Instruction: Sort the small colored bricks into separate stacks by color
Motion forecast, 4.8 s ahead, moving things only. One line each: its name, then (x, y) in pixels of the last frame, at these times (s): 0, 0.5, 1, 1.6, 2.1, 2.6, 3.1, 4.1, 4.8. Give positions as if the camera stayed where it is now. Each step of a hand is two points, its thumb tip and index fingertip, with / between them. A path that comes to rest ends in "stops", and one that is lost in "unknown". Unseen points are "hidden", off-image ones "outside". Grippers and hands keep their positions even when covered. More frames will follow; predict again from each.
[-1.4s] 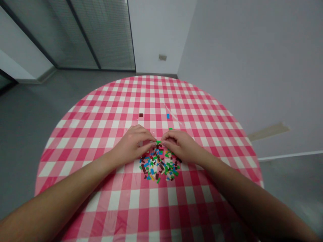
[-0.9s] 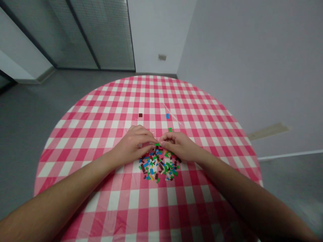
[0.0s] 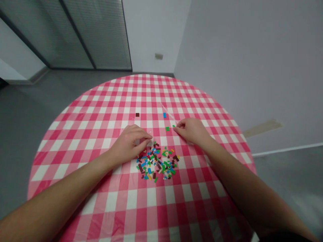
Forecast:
right hand: (176, 127)/(178, 131) (171, 128)/(168, 122) (169, 129)/(166, 127) (168, 129)/(166, 128) (168, 129)/(166, 128) (168, 129)/(165, 129) (173, 128)/(169, 124) (171, 130)/(166, 125) (167, 130)/(162, 124)

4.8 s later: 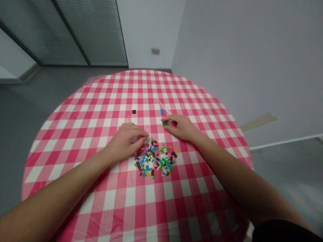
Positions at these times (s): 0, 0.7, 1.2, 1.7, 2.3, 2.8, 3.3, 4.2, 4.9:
left hand: (144, 137)/(148, 138) (145, 137)/(148, 139) (145, 137)/(148, 138) (145, 136)/(148, 138) (146, 142)/(151, 144) (146, 142)/(151, 145) (146, 142)/(150, 145) (146, 142)/(150, 146) (147, 149)/(149, 153)
right hand: (165, 126)/(160, 121) (165, 126)/(160, 121) (168, 127)/(163, 118) (170, 127)/(163, 118) (170, 141)/(167, 142) (165, 152)/(160, 154) (172, 170)/(173, 166) (171, 135)/(168, 137) (171, 137)/(166, 138)

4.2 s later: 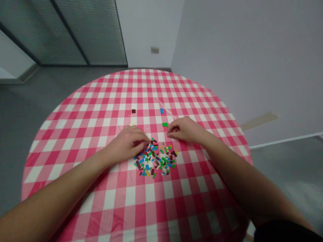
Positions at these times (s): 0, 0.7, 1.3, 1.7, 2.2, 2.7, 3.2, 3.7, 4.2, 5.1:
narrow green brick: (154, 176) (154, 176) (154, 177) (153, 160) (151, 140) (153, 139) (153, 139) (168, 131) (170, 132) (165, 129)
left hand: (146, 142)/(150, 145) (146, 148)/(149, 153) (157, 178)/(156, 179) (159, 164)/(159, 169) (146, 142)/(151, 142) (150, 140)/(150, 135) (150, 139)/(152, 137) (149, 136)/(150, 138) stops
right hand: (171, 134)/(168, 136) (171, 136)/(166, 138) (173, 135)/(166, 135) (166, 135)/(165, 139) (164, 135)/(167, 139) (154, 138)/(152, 139) (153, 141)/(150, 139) (171, 131)/(166, 131) (176, 132)/(170, 133) (167, 130)/(164, 131)

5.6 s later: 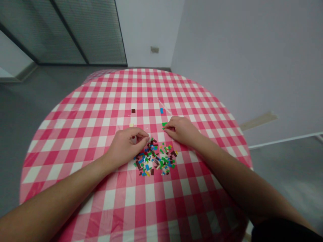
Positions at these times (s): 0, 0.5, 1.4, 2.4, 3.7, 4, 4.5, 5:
left hand: (147, 137)/(149, 139) (147, 137)/(148, 140) (147, 137)/(148, 139) (146, 137)/(148, 140) (147, 137)/(148, 140) (146, 136)/(148, 140) (141, 141)/(147, 145) (143, 150)/(146, 156)
right hand: (166, 129)/(163, 131) (166, 128)/(165, 131) (169, 127)/(165, 126) (171, 126)/(167, 128) (169, 127)/(167, 130) (165, 128)/(160, 117) (165, 147)/(160, 151) (164, 152)/(159, 156)

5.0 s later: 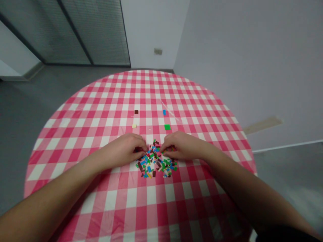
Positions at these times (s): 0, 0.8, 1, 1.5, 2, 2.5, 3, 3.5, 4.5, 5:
tiny green brick: hidden hidden (161, 151) (170, 134) (171, 133) (169, 134) (166, 131) (166, 130) (165, 130) hidden
left hand: (145, 152)/(148, 157) (149, 155)/(145, 161) (149, 155)/(144, 160) (149, 155)/(144, 160) (149, 155)/(144, 160) (149, 154)/(144, 160) (149, 154)/(144, 159) (148, 154)/(145, 159) (141, 159)/(138, 165) (146, 147)/(145, 153)
right hand: (166, 154)/(161, 158) (169, 148)/(166, 151) (164, 154)/(161, 154) (171, 134)/(171, 138) (171, 134)/(173, 138) (171, 134)/(170, 136) (168, 132)/(166, 136) (169, 131)/(168, 135) (168, 131)/(167, 135) (165, 133)/(163, 135)

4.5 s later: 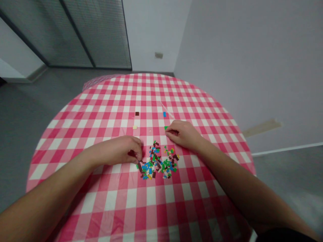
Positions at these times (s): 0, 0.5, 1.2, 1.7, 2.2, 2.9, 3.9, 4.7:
tiny blue brick: hidden (149, 147) (154, 142) (172, 118) (171, 117) (170, 118) (171, 117) (166, 115)
left hand: (141, 160)/(138, 166) (147, 148)/(146, 154) (151, 143)/(153, 145) (150, 140)/(150, 142) stops
right hand: (168, 133)/(167, 136) (165, 134)/(163, 136) (156, 141)/(154, 144) (174, 119)/(172, 120) (173, 119)/(171, 121) (171, 120)/(170, 122) (172, 120)/(170, 120) (170, 117)/(166, 112)

